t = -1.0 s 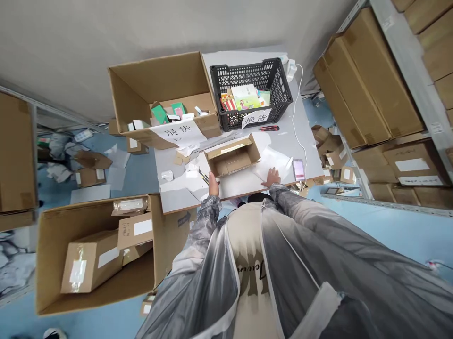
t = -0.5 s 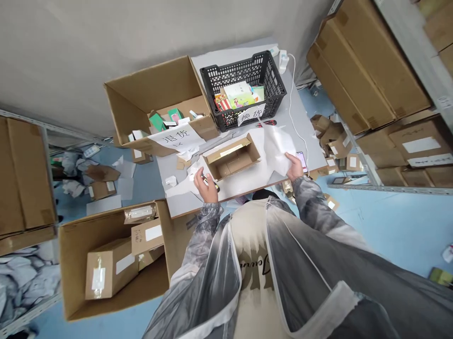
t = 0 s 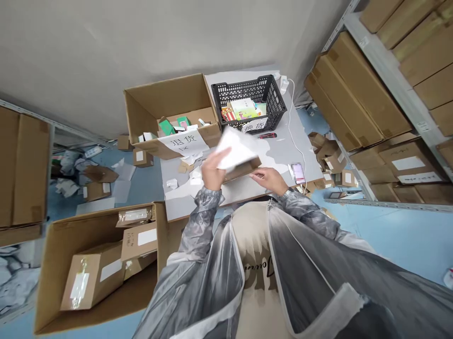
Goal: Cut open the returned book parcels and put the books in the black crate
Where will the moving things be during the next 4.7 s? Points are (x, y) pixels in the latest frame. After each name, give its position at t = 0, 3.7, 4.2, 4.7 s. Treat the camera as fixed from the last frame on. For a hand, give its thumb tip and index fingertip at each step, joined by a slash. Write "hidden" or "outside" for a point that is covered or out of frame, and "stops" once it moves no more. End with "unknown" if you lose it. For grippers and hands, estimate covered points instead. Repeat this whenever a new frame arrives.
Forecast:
small open cardboard box: (242, 168) (330, 163) hidden hidden
white packing sheet: (236, 149) (332, 162) hidden hidden
left hand: (227, 159)/(232, 150) (315, 140)/(318, 141) (315, 150)/(310, 153) (289, 188)/(286, 193)

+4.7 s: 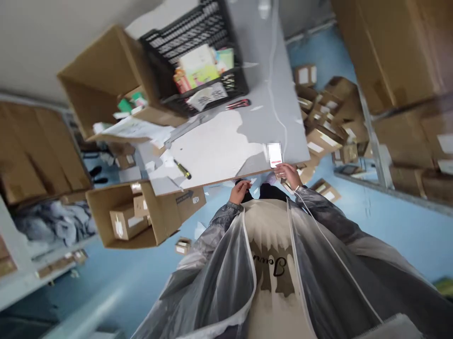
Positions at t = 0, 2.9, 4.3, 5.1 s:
taped cardboard parcel with white labels and handwriting: (141, 205) (115, 221) (103, 198) (193, 159)
left hand: (248, 181)/(250, 183) (148, 217)/(152, 219) (106, 199)/(119, 178) (196, 166)/(188, 157)
right hand: (279, 164)/(277, 167) (152, 202)/(155, 201) (151, 192)/(160, 162) (213, 163)/(225, 144)

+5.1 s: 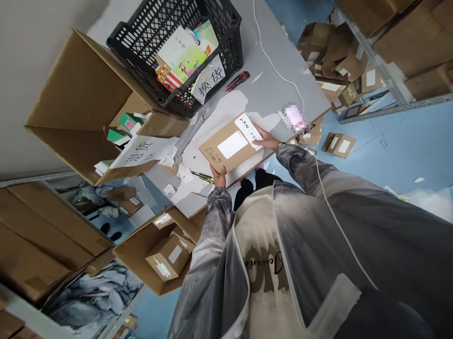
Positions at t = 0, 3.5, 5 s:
yellow and black utility knife: (204, 177) (208, 176) (236, 143)
left hand: (224, 161)/(208, 159) (212, 171)/(212, 173) (236, 150)/(235, 141)
right hand: (248, 144)/(245, 124) (255, 128)/(252, 122) (258, 138)/(260, 129)

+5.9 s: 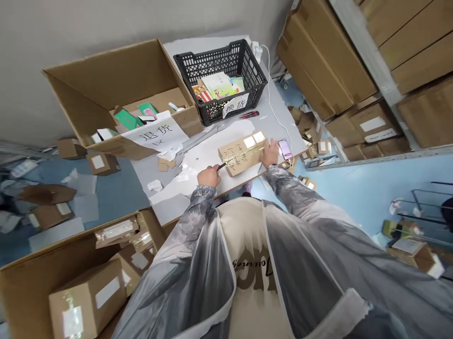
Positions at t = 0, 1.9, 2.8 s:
yellow and black utility knife: (223, 165) hidden (215, 179)
right hand: (256, 152)/(263, 141) (239, 156)/(241, 144) (242, 137)/(245, 139)

